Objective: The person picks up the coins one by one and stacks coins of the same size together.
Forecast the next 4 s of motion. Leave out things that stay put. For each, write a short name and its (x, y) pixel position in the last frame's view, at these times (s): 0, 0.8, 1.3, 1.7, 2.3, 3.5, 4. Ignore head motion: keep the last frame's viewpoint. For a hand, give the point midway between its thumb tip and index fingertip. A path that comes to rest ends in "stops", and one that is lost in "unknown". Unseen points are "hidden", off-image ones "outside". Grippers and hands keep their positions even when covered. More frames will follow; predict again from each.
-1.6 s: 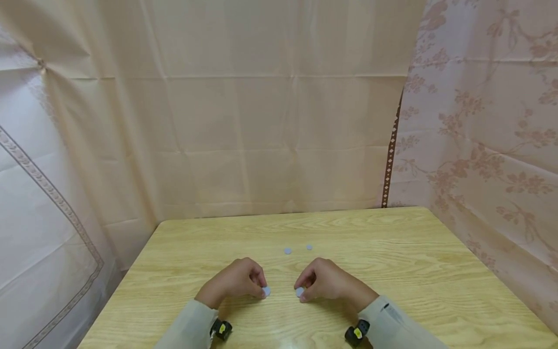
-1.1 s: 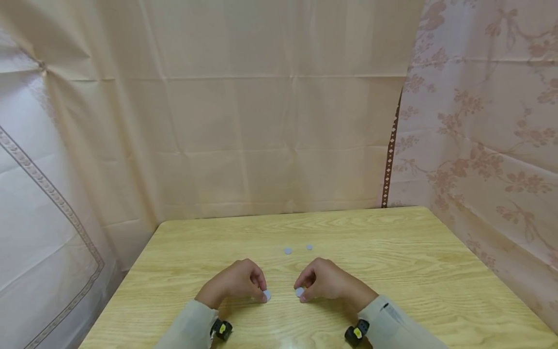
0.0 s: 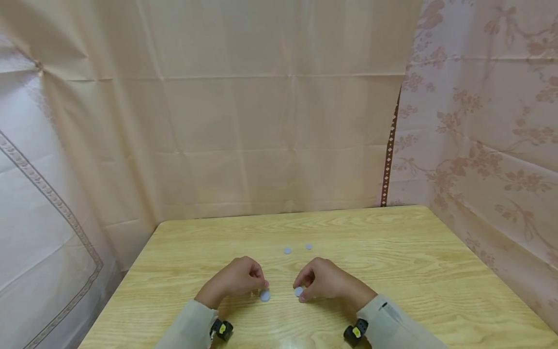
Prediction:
left hand: (265, 287) (277, 261) (283, 252) (288, 251) (289, 254) stops

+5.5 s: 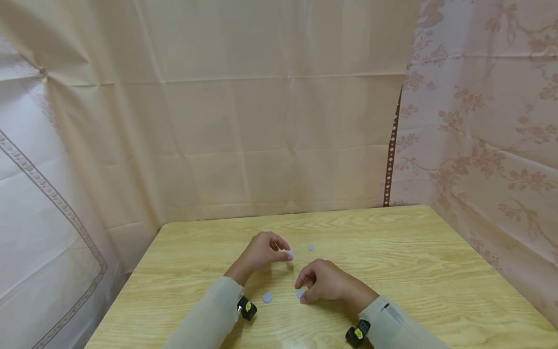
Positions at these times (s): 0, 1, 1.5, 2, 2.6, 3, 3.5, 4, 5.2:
medium silver coin: (289, 253) (292, 266) (296, 273) (297, 277) (297, 285) (298, 287) (297, 291) stops
left hand: (292, 254) (294, 266) (298, 273) (299, 278) (300, 287) (300, 289) (298, 294) stops

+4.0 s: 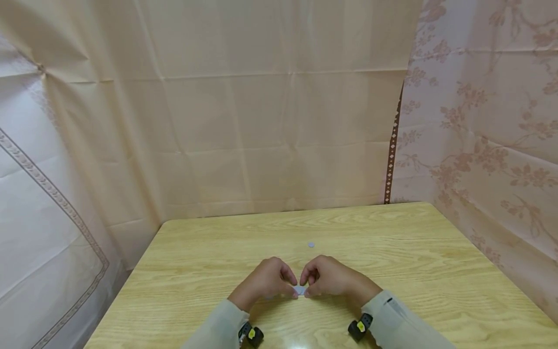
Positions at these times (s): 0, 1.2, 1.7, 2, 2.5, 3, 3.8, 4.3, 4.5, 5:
right hand: (305, 290) (306, 289) (306, 289) (306, 289) (306, 288) (306, 289) (318, 264) (328, 263) (331, 269) (333, 275)

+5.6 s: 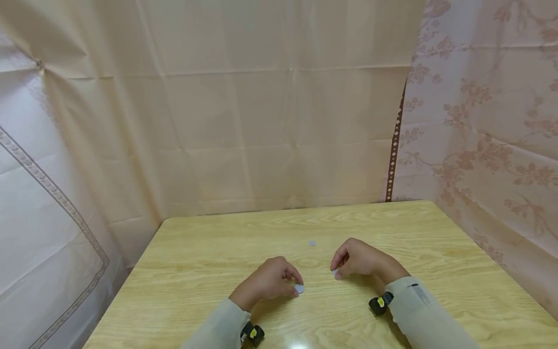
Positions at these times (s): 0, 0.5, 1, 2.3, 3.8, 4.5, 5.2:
small silver coin: (336, 272) (336, 272) (337, 271) (336, 273) (324, 285) stops
right hand: (335, 273) (335, 274) (336, 274) (337, 277) (322, 286) stops

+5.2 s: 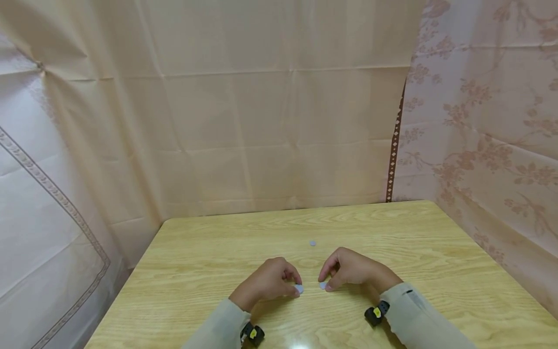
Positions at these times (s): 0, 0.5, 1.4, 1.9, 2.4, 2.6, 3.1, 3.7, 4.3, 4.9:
left hand: (301, 292) (301, 292) (304, 272) (303, 256) (308, 249) (310, 246) (313, 244) stops

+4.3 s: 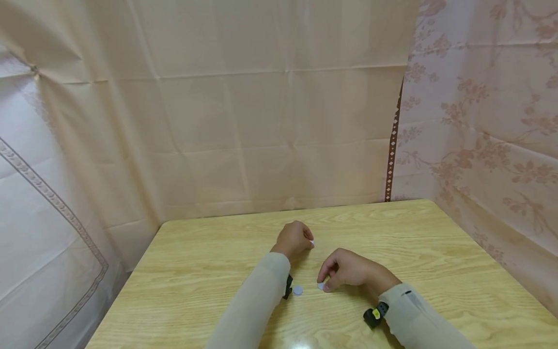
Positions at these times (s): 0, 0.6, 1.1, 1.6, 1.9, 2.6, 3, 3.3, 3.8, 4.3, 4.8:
small silver coin: (311, 243) (311, 243) (313, 243) (313, 245) (312, 241) (314, 242) (315, 248) (317, 266) (315, 277) (317, 282) (319, 284)
left hand: (313, 245) (313, 244) (315, 245) (314, 245) (315, 241) (317, 242) (316, 249) (319, 267) (317, 279) (317, 284) (318, 287)

